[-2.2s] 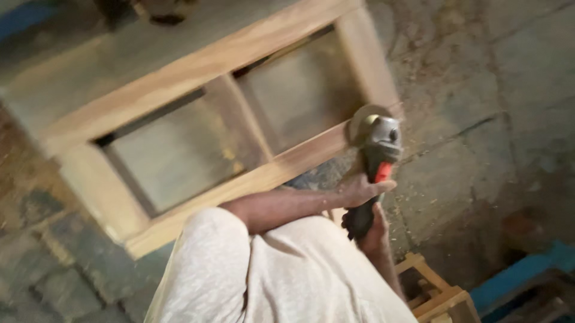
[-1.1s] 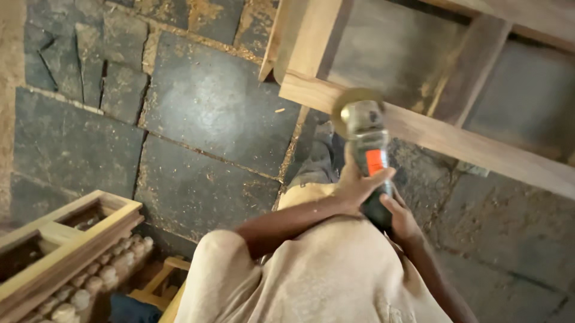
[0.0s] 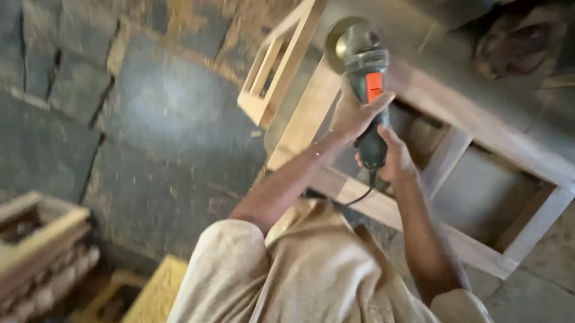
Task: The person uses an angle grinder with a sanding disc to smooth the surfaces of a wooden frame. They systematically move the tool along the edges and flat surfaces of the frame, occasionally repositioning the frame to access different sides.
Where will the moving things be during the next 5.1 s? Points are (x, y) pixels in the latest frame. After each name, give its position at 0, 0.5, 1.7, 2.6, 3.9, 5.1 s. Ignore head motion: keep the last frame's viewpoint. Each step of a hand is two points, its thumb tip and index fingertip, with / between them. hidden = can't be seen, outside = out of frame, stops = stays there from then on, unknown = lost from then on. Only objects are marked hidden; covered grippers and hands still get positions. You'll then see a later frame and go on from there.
angle grinder with orange switch: (367, 88) (300, 166) (472, 151) (407, 246) (446, 224) (474, 164)
left hand: (390, 95)/(358, 74) (322, 175)/(297, 155) (506, 176)/(479, 139) (434, 276)/(411, 237) (472, 252)/(448, 207) (506, 195)/(488, 164)
right hand: (384, 126)/(365, 126) (329, 201)/(319, 174) (464, 191)/(441, 180) (412, 288)/(398, 261) (447, 264)/(423, 247) (464, 207)/(440, 196)

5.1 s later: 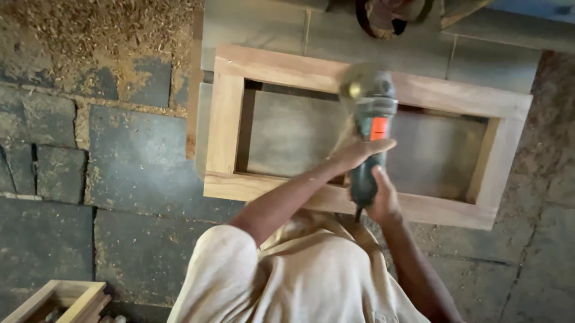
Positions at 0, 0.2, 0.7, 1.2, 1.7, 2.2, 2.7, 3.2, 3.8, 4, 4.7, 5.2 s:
angle grinder with orange switch: (370, 128) (278, 114) (314, 119) (455, 152) (264, 171) (310, 168) (491, 239) (538, 286) outside outside outside (570, 271)
wooden frame with center crossbar: (359, 142) (359, 142) (359, 142) (359, 142) (359, 142) (359, 142) (359, 142) (336, 126) (303, 122) (311, 138) (235, 145) (221, 168)
left hand: (394, 145)/(381, 124) (297, 124)/(291, 112) (334, 132)/(329, 122) (481, 173)/(459, 131) (286, 188)/(278, 170) (312, 198)/(308, 169) (349, 146)/(333, 113) (326, 192)/(339, 168) (272, 183)/(249, 166) (325, 238)/(294, 216) (279, 257)/(294, 242) (246, 275)/(250, 247)
right hand: (379, 167)/(361, 165) (295, 153)/(293, 142) (330, 160)/(325, 150) (457, 203)/(423, 196) (291, 227)/(287, 202) (309, 210)/(312, 186) (457, 275)/(450, 247) (508, 308)/(498, 278) outside outside outside outside/(546, 262)

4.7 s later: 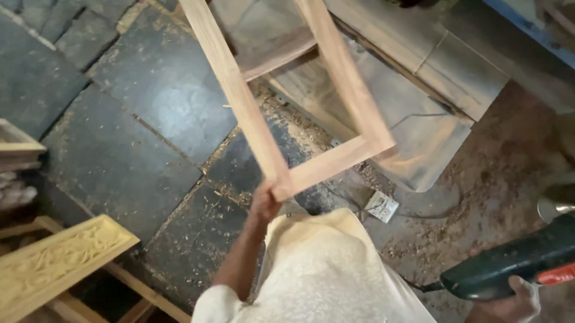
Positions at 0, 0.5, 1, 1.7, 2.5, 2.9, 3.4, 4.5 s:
angle grinder with orange switch: (530, 256) (514, 247) (513, 212) (506, 246) (466, 232) (443, 194) (422, 181) (442, 214)
wooden frame with center crossbar: (279, 56) (252, 64) (271, 64) (255, 34) (256, 32) outside outside (206, 15)
left hand: (261, 171)/(280, 168) (224, 168)/(241, 147) (216, 162)/(241, 149) (235, 62)/(256, 52) (183, 39)/(206, 28) outside/(7, 49) outside (161, 126)/(196, 94)
right hand: (515, 281)/(516, 258) (512, 268)/(494, 241) (501, 248)/(499, 216) (496, 241)/(461, 230) (471, 234)/(464, 212) (408, 220)/(408, 199) (391, 205)/(395, 182) (421, 241)/(419, 214)

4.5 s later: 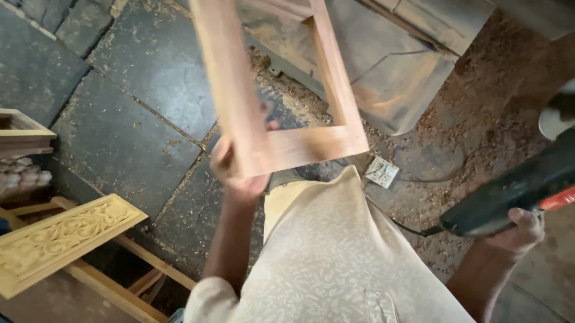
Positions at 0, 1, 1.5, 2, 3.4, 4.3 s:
angle grinder with orange switch: (535, 184) (568, 223) (542, 281) outside (502, 249) (324, 117)
wooden frame with center crossbar: (277, 13) outside (403, 5) (348, 102) (394, 66) (409, 62)
left hand: (227, 142)/(249, 102) (457, 16)/(445, 35) outside (365, 71)/(348, 81) (392, 148)/(401, 108) (337, 120)/(329, 111)
right hand: (513, 216)/(503, 188) (515, 234)/(537, 237) (531, 253)/(519, 235) (487, 305)/(488, 287) (473, 271)/(472, 250) (324, 156)/(326, 132)

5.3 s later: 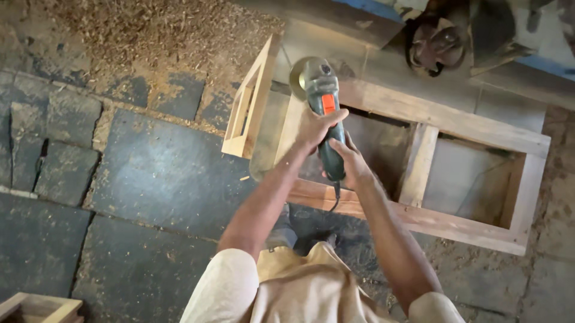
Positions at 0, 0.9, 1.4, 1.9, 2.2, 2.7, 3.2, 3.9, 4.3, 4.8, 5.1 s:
angle grinder with orange switch: (325, 109) (334, 114) (321, 140) (302, 191) (301, 222) (370, 172) (367, 216) (367, 273) (381, 268) (365, 274) (412, 287)
left hand: (346, 113)/(336, 113) (352, 120)/(343, 106) (344, 148)/(328, 128) (327, 202)/(310, 184) (325, 226)/(303, 206) (397, 181)/(380, 168) (396, 229)/(354, 203) (398, 290)/(360, 265) (416, 290)/(376, 259) (395, 285)/(365, 268) (451, 311)/(414, 279)
right hand: (334, 142)/(334, 130) (340, 144)/(342, 131) (332, 177)/(332, 158) (322, 230)/(322, 201) (326, 251)/(323, 223) (385, 198)/(372, 200) (391, 247)/(376, 235) (397, 298)/(384, 289) (412, 298)/(395, 284) (394, 301)/(379, 285) (437, 317)/(420, 294)

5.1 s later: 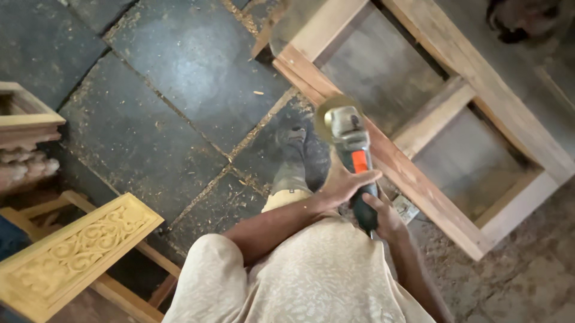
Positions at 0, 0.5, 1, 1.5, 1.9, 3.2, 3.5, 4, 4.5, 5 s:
angle grinder with orange switch: (354, 159) (379, 161) (298, 60) outside (352, 45) (392, 64) outside (300, 1) (292, 32) (285, 75)
left hand: (379, 171)/(356, 141) (405, 183)/(400, 150) (318, 60)/(311, 56) outside (370, 50)/(361, 30) (413, 74)/(407, 54) outside (317, 6)/outside (308, 38)/(302, 23) (302, 82)/(297, 67)
right hand: (367, 196)/(362, 183) (384, 199)/(374, 195) (314, 92)/(314, 85) (329, 36)/(323, 39) (354, 84)/(351, 80) (387, 100)/(372, 98) (320, 33)/(319, 34) (305, 48)/(305, 45) (296, 76)/(296, 73) (291, 114)/(292, 104)

